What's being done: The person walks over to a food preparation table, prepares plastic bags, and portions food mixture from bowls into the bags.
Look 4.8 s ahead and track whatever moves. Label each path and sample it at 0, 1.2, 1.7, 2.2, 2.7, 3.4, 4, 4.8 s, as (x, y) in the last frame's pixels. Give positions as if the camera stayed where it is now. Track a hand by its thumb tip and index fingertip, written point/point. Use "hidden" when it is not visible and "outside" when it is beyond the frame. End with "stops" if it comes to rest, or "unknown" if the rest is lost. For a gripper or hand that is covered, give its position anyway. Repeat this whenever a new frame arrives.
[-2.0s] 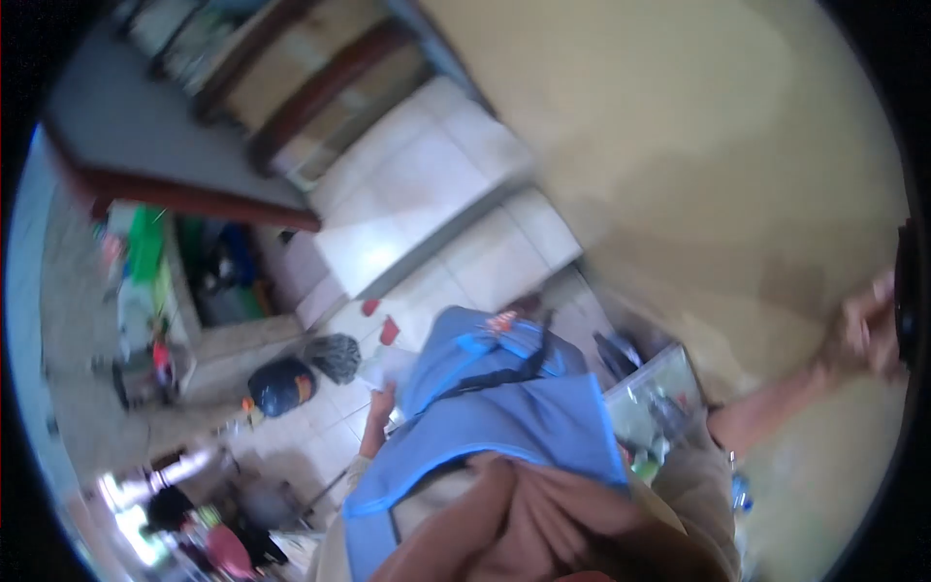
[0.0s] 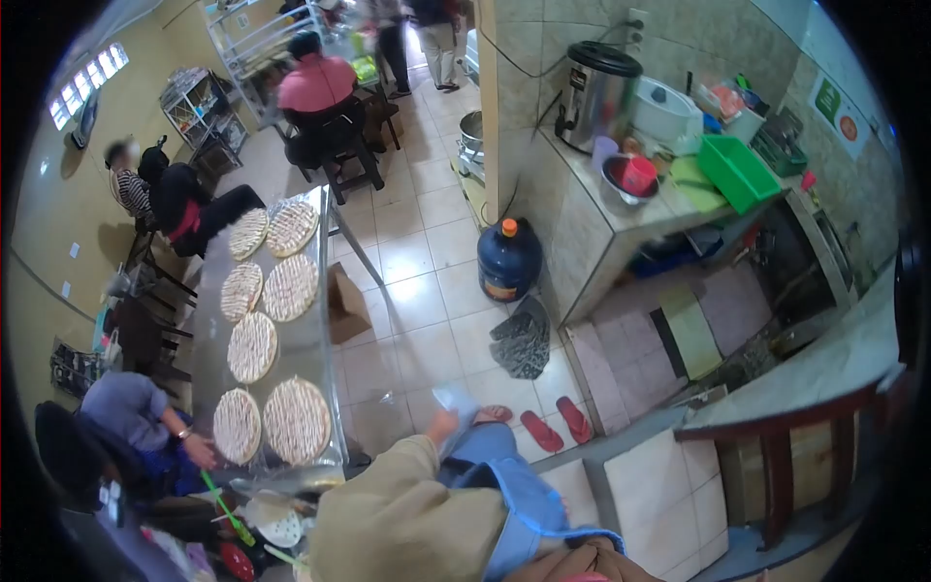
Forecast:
pack of clear plastic bags: (455, 406) (406, 288) (384, 188) (379, 127) (361, 110) (381, 68) (374, 30) (401, 18)
left hand: (454, 398)/(451, 402) (407, 301)/(404, 307) (384, 205)/(390, 215) (373, 144)/(379, 152) (359, 125)/(364, 133) (375, 79)/(379, 86) (368, 40)/(378, 43) (401, 25)/(409, 29)
right hand: (756, 578)/(769, 560) (617, 361)/(615, 350) (454, 196)/(458, 193) (440, 132)/(442, 135) (414, 111)/(415, 112) (417, 77)/(419, 77) (397, 39)/(397, 38) (411, 26)/(409, 23)

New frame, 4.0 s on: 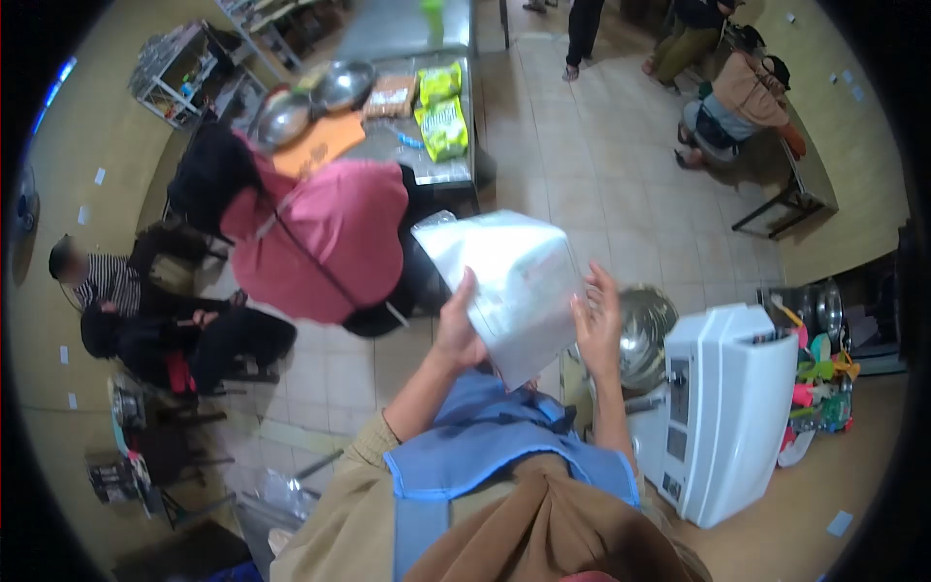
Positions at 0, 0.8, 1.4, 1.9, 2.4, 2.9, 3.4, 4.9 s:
pack of clear plastic bags: (502, 287) (573, 89) (554, 37) (526, 8) outside (431, 14) stops
left hand: (465, 270)/(505, 263) (570, 74)/(584, 89) (532, 20)/(553, 26) outside/(523, 1) outside (415, 14)/(418, 14) outside outside
right hand: (578, 299)/(580, 279) (596, 88)/(593, 76) (557, 6)/(556, 5) outside outside outside outside outside

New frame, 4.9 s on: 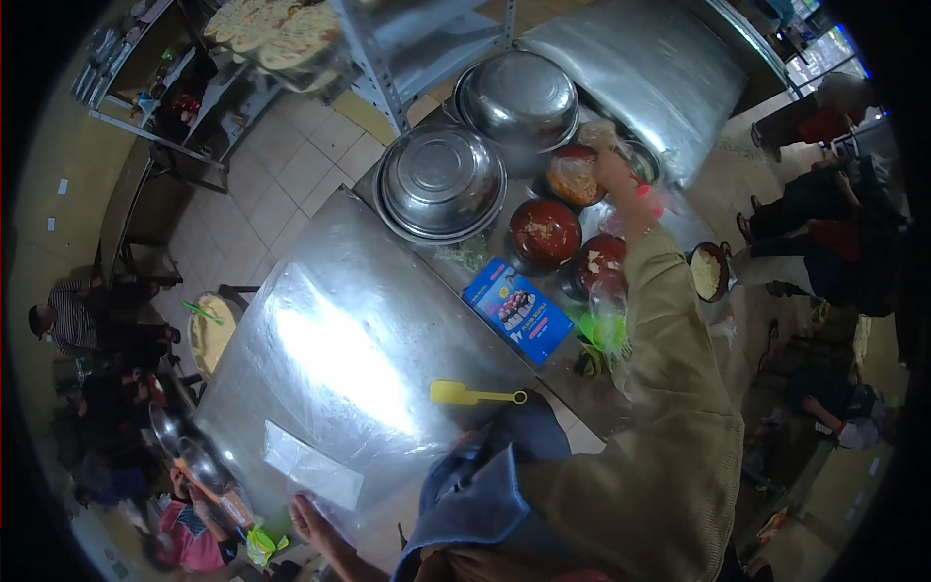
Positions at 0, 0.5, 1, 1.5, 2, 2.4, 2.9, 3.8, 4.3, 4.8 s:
single clear plastic bag: (342, 512) (357, 496) (313, 518) (300, 530) (302, 536) (325, 498) (324, 528) (344, 525) (322, 525) (320, 511)
red bowl of orange food mixture: (576, 175) (582, 178) (486, 301) (388, 417) stops
food-stained clear plastic glove: (576, 167) (582, 170) (481, 291) (383, 412) stops
left hand: (296, 500)/(307, 498) (291, 502)/(296, 489) (266, 520)/(275, 517) (248, 551)/(258, 547) (249, 552)/(253, 535) (276, 530)/(268, 519) (318, 521)/(326, 520) (325, 524)/(323, 518) (303, 525)/(305, 516) (330, 519)/(310, 504)
right hand: (597, 164)/(600, 152) (604, 154)/(608, 151) (505, 269)/(507, 250) (385, 405)/(390, 392) (338, 505)/(337, 499) (333, 491)/(340, 485) (337, 536)/(340, 528) (345, 515)/(345, 520) (350, 501)/(341, 493) (335, 518)/(319, 497)

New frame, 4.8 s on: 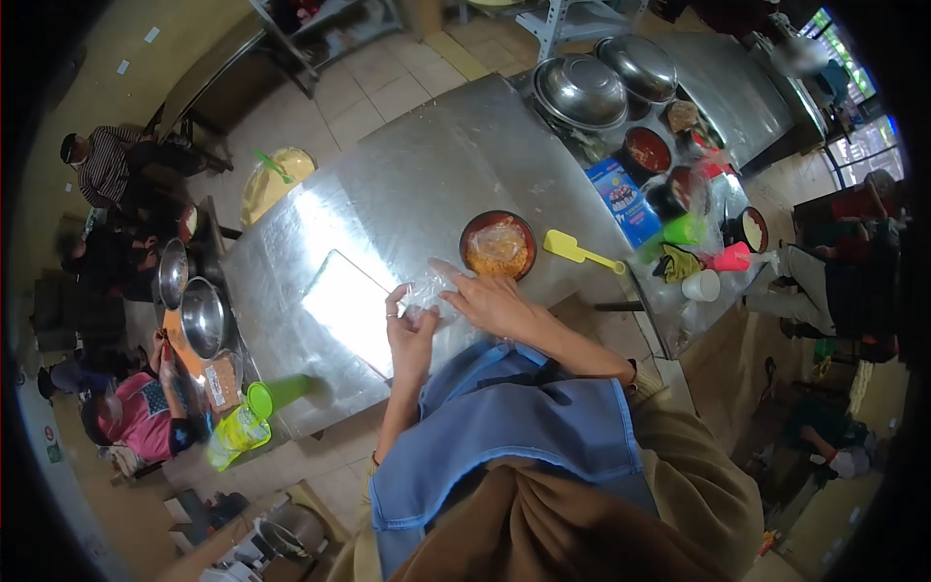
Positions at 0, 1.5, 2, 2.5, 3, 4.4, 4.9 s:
single clear plastic bag: (426, 292) (472, 322) (479, 318) hidden hidden (460, 305) (455, 284)
food-stained clear plastic glove: (499, 240) (506, 245) (506, 249) (516, 250) (517, 247) (548, 239) (487, 299)
left hand: (432, 310)/(410, 287) (481, 270)/(473, 262) (481, 258)/(471, 253) (499, 270)/(497, 258) (504, 270)/(504, 259) (434, 258)/(435, 257) (427, 255)/(431, 251)
right hand: (449, 298)/(439, 266) (520, 237)/(511, 231) (528, 248)/(526, 234) (522, 238)/(513, 234) (525, 235)/(506, 226) (524, 211)/(514, 203) (462, 304)/(447, 289)

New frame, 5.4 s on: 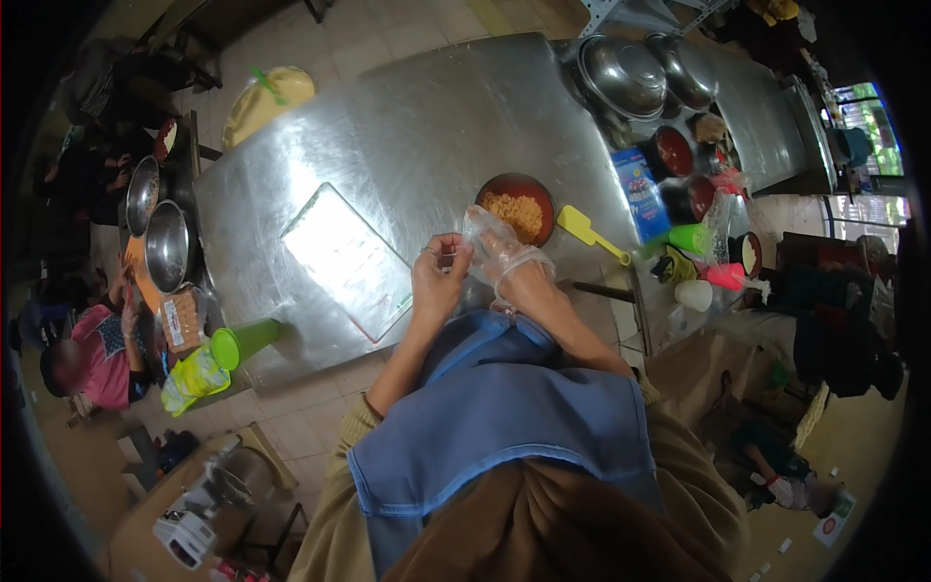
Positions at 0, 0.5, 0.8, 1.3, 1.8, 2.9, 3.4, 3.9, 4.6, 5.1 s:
single clear plastic bag: (479, 250) (476, 271) (462, 269) (429, 259) (450, 247) (477, 251) (473, 239) (460, 231) (462, 228) (472, 209)
red bowl of orange food mixture: (515, 212) (515, 212) (514, 212) (523, 252) stops
food-stained clear plastic glove: (503, 256) (508, 277) (539, 239) (551, 279) (528, 258) (529, 256) (509, 247) (469, 228) (542, 235) (541, 256)
left hand: (470, 246)/(460, 237) (471, 280)/(465, 269) (441, 261)/(434, 263) (402, 249)/(400, 249) (427, 241)/(423, 230) (482, 243)/(479, 232) (471, 234)/(473, 233) (453, 248)/(453, 250) stops
right hand: (484, 258)/(480, 217) (482, 282)/(478, 255) (509, 243)/(509, 238) (529, 285)/(527, 271) (518, 269)/(500, 244) (506, 243)/(504, 234) (476, 234)/(478, 232) (455, 249)/(456, 226) (523, 241)/(516, 234) (525, 250)/(522, 240)

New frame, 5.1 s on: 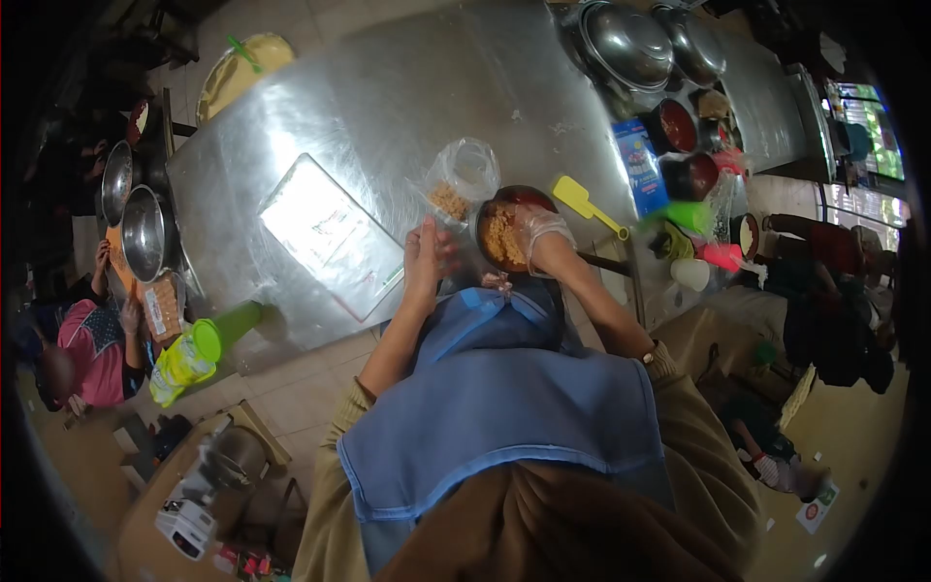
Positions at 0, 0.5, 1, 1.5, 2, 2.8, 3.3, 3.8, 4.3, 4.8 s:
single clear plastic bag: (460, 179) (460, 179) (460, 179) (460, 179) (460, 179) (478, 183) (475, 196) (460, 195) stops
red bowl of orange food mixture: (516, 228) (519, 226) (528, 228) (534, 226) (537, 226) (534, 233) stops
food-stained clear plastic glove: (538, 231) (516, 235) (539, 239) (532, 250) (540, 240) (565, 236) (538, 217) (491, 195) (457, 188) (472, 189)
left hand: (436, 222)/(438, 229) (478, 233)/(478, 223) (490, 236)/(486, 220) (496, 230)/(497, 215) (494, 228)/(499, 216) (476, 184)/(458, 164) (472, 202)/(461, 180) (455, 210)/(442, 187) (448, 218)/(429, 195) (450, 215)/(431, 197)
right hand: (520, 224)/(517, 213) (491, 233)/(495, 221) (518, 242)/(519, 222) (511, 249)/(505, 234) (517, 225)/(511, 224) (550, 225)/(535, 208) (511, 200)/(497, 199) (464, 170)/(453, 182) (432, 215)/(432, 206) (451, 206)/(447, 194)

